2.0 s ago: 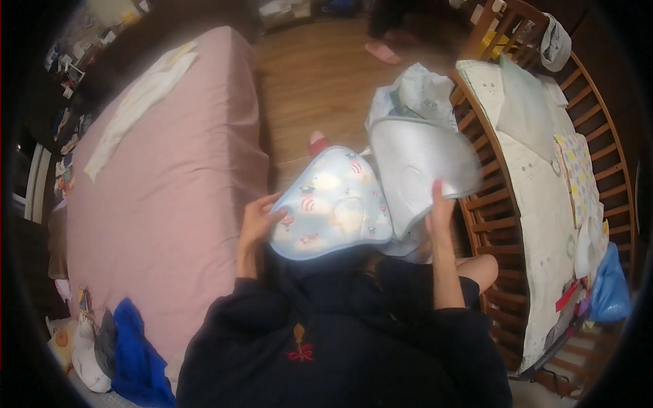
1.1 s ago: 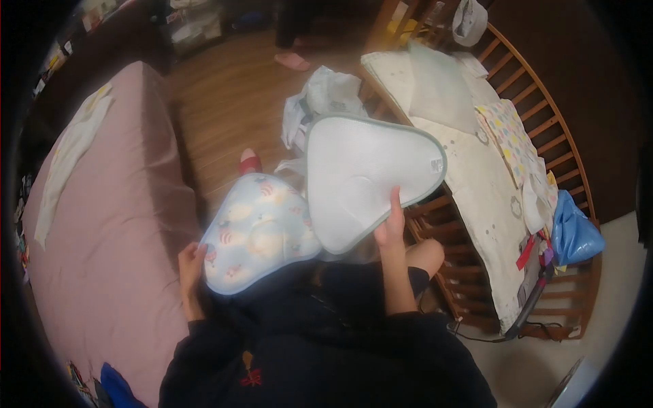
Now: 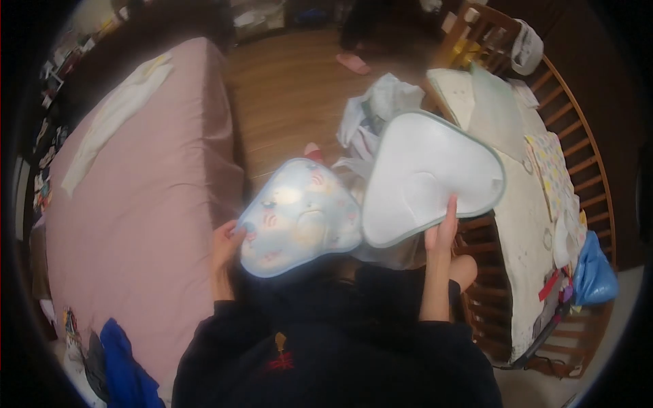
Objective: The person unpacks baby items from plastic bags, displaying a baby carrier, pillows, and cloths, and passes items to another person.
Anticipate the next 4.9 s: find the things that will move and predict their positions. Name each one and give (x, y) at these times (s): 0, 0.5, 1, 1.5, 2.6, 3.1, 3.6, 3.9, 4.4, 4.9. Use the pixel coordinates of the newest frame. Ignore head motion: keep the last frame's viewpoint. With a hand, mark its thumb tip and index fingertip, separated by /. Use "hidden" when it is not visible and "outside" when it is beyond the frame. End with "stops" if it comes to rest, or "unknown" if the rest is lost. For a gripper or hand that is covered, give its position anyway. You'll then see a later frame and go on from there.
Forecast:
light blue patterned baby pillow: (301, 217) (256, 261) (359, 172) (383, 118) (369, 101) (361, 100) (396, 68) (420, 70) (423, 74) (413, 45)
green-edged panda baby pillow: (426, 177) (305, 210) (416, 113) (372, 224) (377, 130) (379, 140) (415, 125) (435, 126) (439, 133) (419, 111)
cream quilted pad: hidden hidden hidden hidden (349, 225) (418, 201) (455, 235) (454, 252) (448, 251) (460, 252)
left hand: (246, 229)/(249, 224) (248, 221)/(251, 215) (261, 203)/(261, 181) (339, 135)/(335, 123) (353, 83)/(350, 80) (348, 90)/(345, 86) (380, 55)/(373, 45) (406, 51)/(398, 40) (414, 54)/(404, 40) (401, 44)/(388, 27)
right hand: (453, 197)/(441, 185) (296, 271)/(286, 232) (387, 172)/(380, 159) (445, 134)/(439, 121) (356, 228)/(365, 221) (442, 216)/(441, 198) (479, 258)/(479, 240) (444, 271)/(466, 257) (438, 269)/(458, 254) (489, 263)/(495, 248)

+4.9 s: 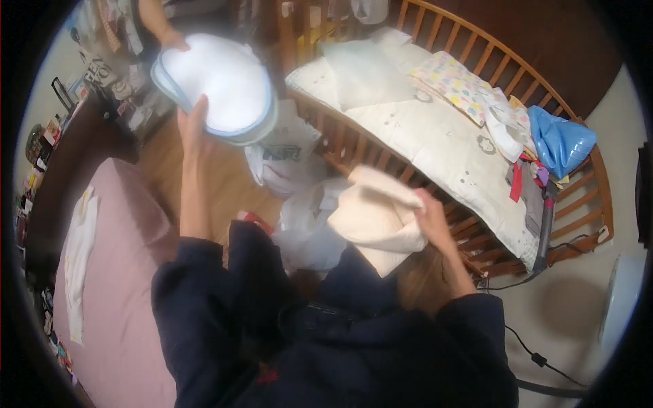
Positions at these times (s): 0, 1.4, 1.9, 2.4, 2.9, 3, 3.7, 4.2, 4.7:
cream quilted pad: (380, 217) (285, 140) (285, 55) (331, 1) (479, 21) (467, 19) (450, 77) (427, 51) (355, 52)
left hand: (206, 96)/(197, 87) (246, 94)/(255, 48) (61, 75)/(64, 62) (119, 215)/(137, 187) (386, 11)/outside (381, 4)/outside outside outside (261, 59)/(261, 45)
right hand: (415, 210)/(414, 192) (285, 50)/(276, 47) outside unknown

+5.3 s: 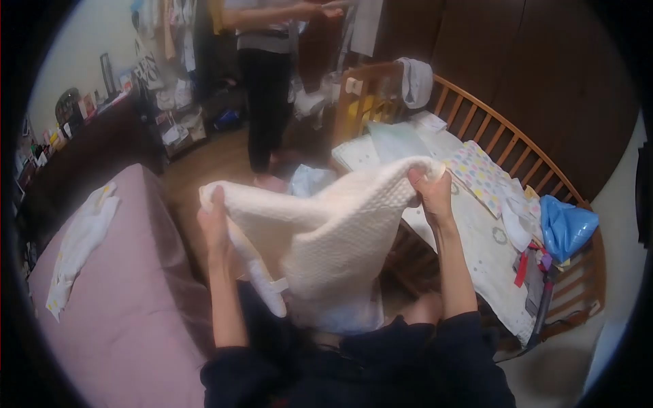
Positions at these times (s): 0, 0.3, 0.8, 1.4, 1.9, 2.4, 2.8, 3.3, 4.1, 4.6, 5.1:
cream quilted pad: (332, 235) (291, 211) (282, 183) (275, 175) (284, 60) (284, 60) hidden hidden hidden hidden hidden
white quilted pad with small prints: hidden hidden hidden hidden hidden hidden hidden hidden (296, 281) (292, 281) (336, 243)
translucent white plastic bag with red mark: (347, 316) (347, 316) (347, 316) (347, 316) (347, 316) (330, 289) (331, 279) (327, 276) (325, 285) (302, 273) (335, 302)
left hand: (220, 189)/(225, 187) (194, 192)/(194, 191) (194, 201)/(193, 197) (193, 194)/(196, 190) (229, 238)/(230, 232) (314, 316)/(317, 310) (314, 285)/(320, 277) (335, 295)/(335, 289) (290, 262)/(294, 246) (276, 253)/(277, 236) (299, 261)/(303, 252)
right hand: (410, 170)/(411, 164) (377, 124)/(376, 127) (349, 92)/(350, 98) (325, 90)/(330, 100) (337, 202)/(337, 212) (343, 333)/(348, 331) (346, 322)/(346, 324) (340, 276)/(336, 274) (310, 279)/(307, 270) (316, 293)/(309, 284) (384, 227)/(391, 222)

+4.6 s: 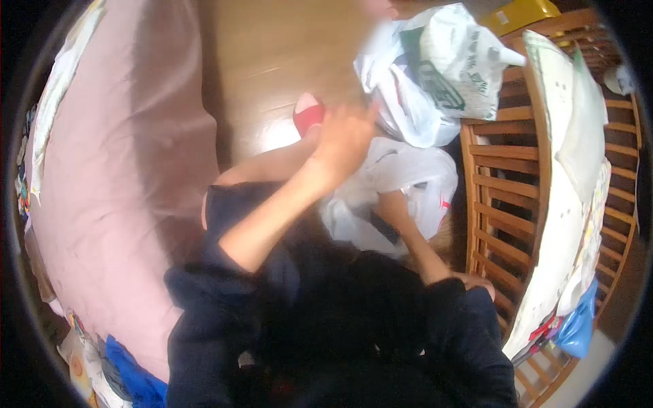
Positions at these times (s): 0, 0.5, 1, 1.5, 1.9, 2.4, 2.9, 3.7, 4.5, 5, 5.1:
white quilted pad with small prints: (362, 192) (535, 364) hidden outside outside hidden hidden hidden hidden hidden hidden
translucent white plastic bag with red mark: (390, 196) (415, 300) stops
left hand: (360, 133)/(375, 100) (427, 241)/(438, 206) (537, 350)/(548, 299) outside/(534, 390) outside unknown
right hand: (376, 198)/(374, 180) (571, 303)/(575, 286) (511, 399)/(542, 376) (563, 360)/(566, 341) unknown

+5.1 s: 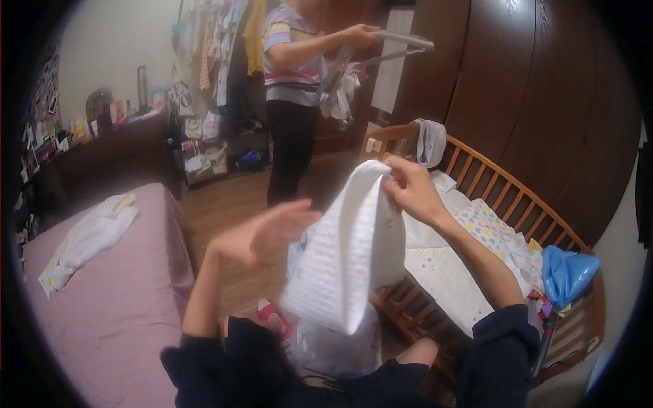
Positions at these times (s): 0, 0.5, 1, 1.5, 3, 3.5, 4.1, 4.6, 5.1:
white quilted pad with small prints: (347, 250) (387, 235) (400, 289) (444, 256) (385, 165) stops
beige checked cloth with white backing: hidden hidden hidden hidden hidden (302, 321) (313, 341) (334, 296) (365, 307)
translucent white plastic bag with red mark: (337, 349) (337, 349) (337, 349) (328, 322) (330, 325) (316, 315) (322, 327) (356, 352) (356, 352)
left hand: (250, 269)/(307, 201) (378, 271)/(353, 227) (410, 299)/(421, 261) (325, 298)/(330, 293) (309, 348)/(314, 328) (311, 363)/(311, 365) (309, 369)/(310, 369) (311, 328)/(307, 321) (335, 294)/(344, 294)
right hand: (384, 182)/(380, 178) (422, 174)/(411, 173) (396, 296)/(400, 287) (474, 190)/(465, 188) (334, 359)/(331, 362) (317, 291)/(316, 292) (311, 335)/(314, 328) (362, 303)/(358, 296) (402, 299)/(395, 289)

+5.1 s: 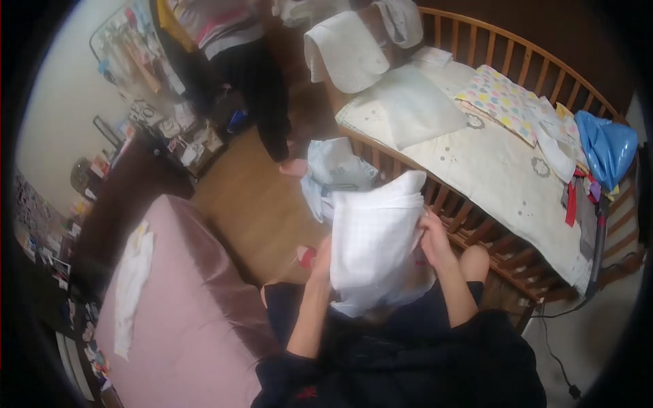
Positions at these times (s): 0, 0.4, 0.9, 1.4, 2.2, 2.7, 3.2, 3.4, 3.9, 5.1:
beige checked cloth with white backing: (374, 240) (365, 228) (344, 242) (378, 268) (364, 251) (336, 200) (328, 186) (301, 151) (352, 165) (480, 168)
left hand: (338, 233)/(350, 228) (338, 229)/(345, 216) (280, 247)/(292, 230) (306, 246)/(297, 240) (301, 247)/(313, 240) (207, 248)/(216, 239) (151, 202)/(157, 205) (101, 153)/(115, 148) (194, 200)/(208, 197) (482, 218)/(515, 182)
right hand: (420, 215)/(410, 203) (430, 228)/(390, 234) (406, 248)/(397, 235) (410, 252)/(411, 225) (428, 207)/(428, 206) (498, 113)/(494, 120) (502, 1)/(498, 9) outside (517, 72)/(501, 72) (421, 227)/(436, 194)

